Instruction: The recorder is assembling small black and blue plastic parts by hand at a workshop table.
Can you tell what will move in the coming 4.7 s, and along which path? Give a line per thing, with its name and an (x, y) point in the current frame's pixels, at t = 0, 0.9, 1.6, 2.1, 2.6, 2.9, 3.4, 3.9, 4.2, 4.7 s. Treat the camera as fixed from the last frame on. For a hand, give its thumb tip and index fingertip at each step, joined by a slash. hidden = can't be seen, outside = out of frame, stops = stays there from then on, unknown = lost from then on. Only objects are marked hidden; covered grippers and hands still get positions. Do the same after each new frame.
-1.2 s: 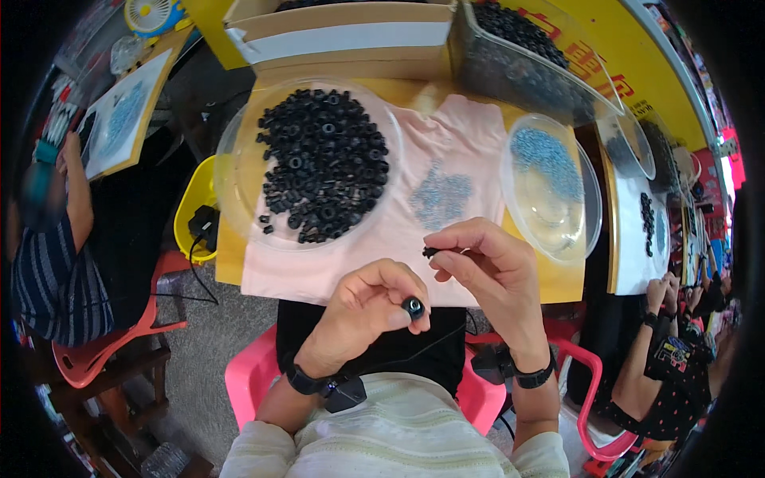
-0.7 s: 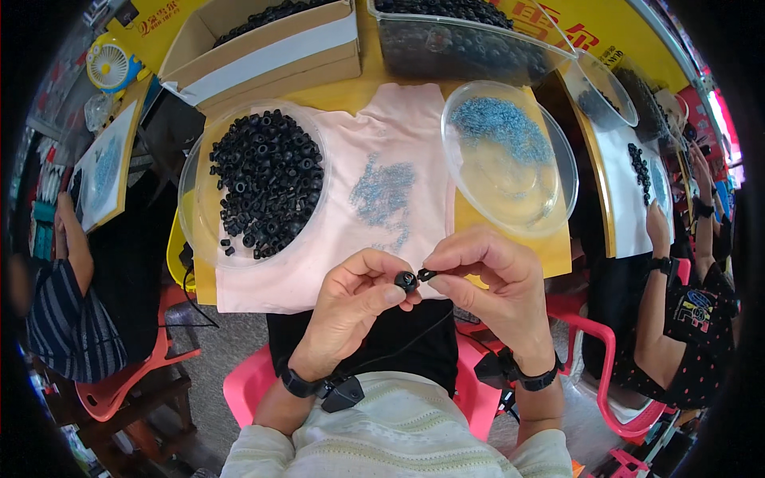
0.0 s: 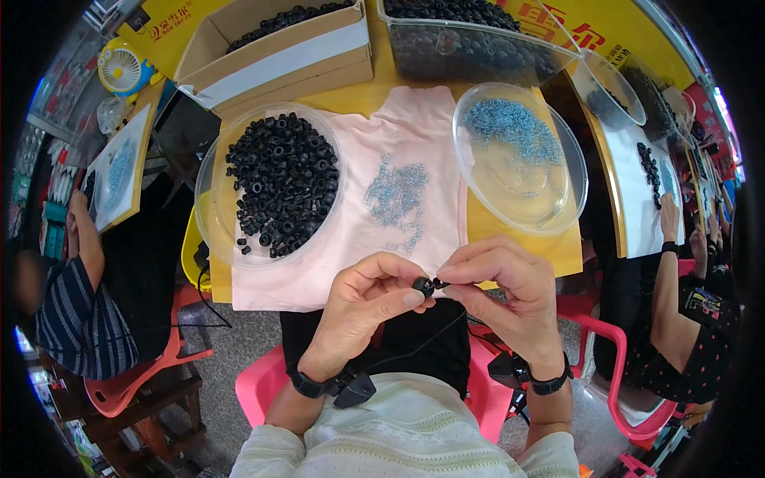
round black plastic cap: (422, 287) (429, 295) (434, 291) (427, 289) (426, 291) (423, 291) (434, 295) (441, 300) (432, 292) (424, 287)
left hand: (415, 295)/(417, 273) (420, 304)/(425, 283) (427, 301)/(430, 281) (420, 298)/(423, 278) (422, 304)/(422, 282) (413, 300)/(420, 285) (420, 296)/(429, 289) (423, 298)/(433, 295) (421, 289)/(427, 278) (410, 281)/(424, 282)
right hand: (454, 289)/(448, 271) (449, 299)/(443, 280) (456, 287)/(450, 273) (454, 290)/(451, 271) (446, 292)/(444, 273) (445, 298)/(448, 276) (440, 308)/(448, 275) (439, 312)/(452, 285) (434, 306)/(444, 278) (420, 301)/(425, 253)

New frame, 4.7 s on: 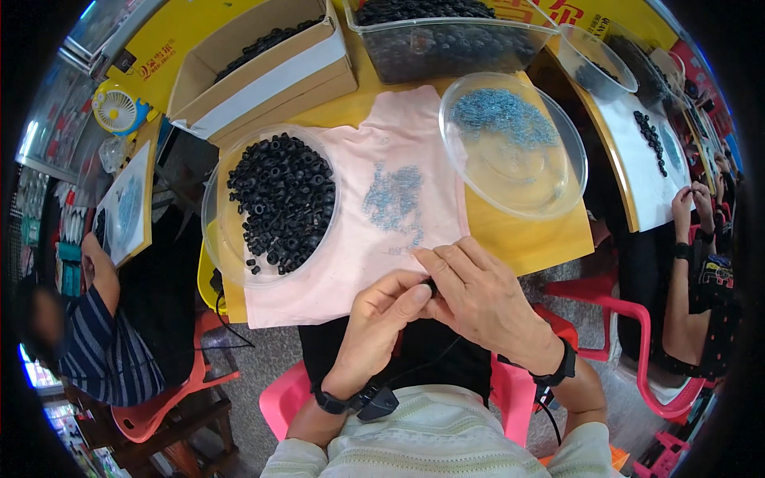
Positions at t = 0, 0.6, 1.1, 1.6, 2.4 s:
round black plastic cap: (429, 287) (413, 266) hidden hidden hidden
left hand: (413, 282)/(429, 282) (380, 282)/(390, 271) (291, 255)/(288, 232) (299, 248)/(295, 226) (354, 287)/(365, 269)
right hand: (427, 301)/(426, 253) (407, 274)/(404, 233) (502, 9)/outside (420, 256)/(418, 246) (430, 272)/(432, 260)

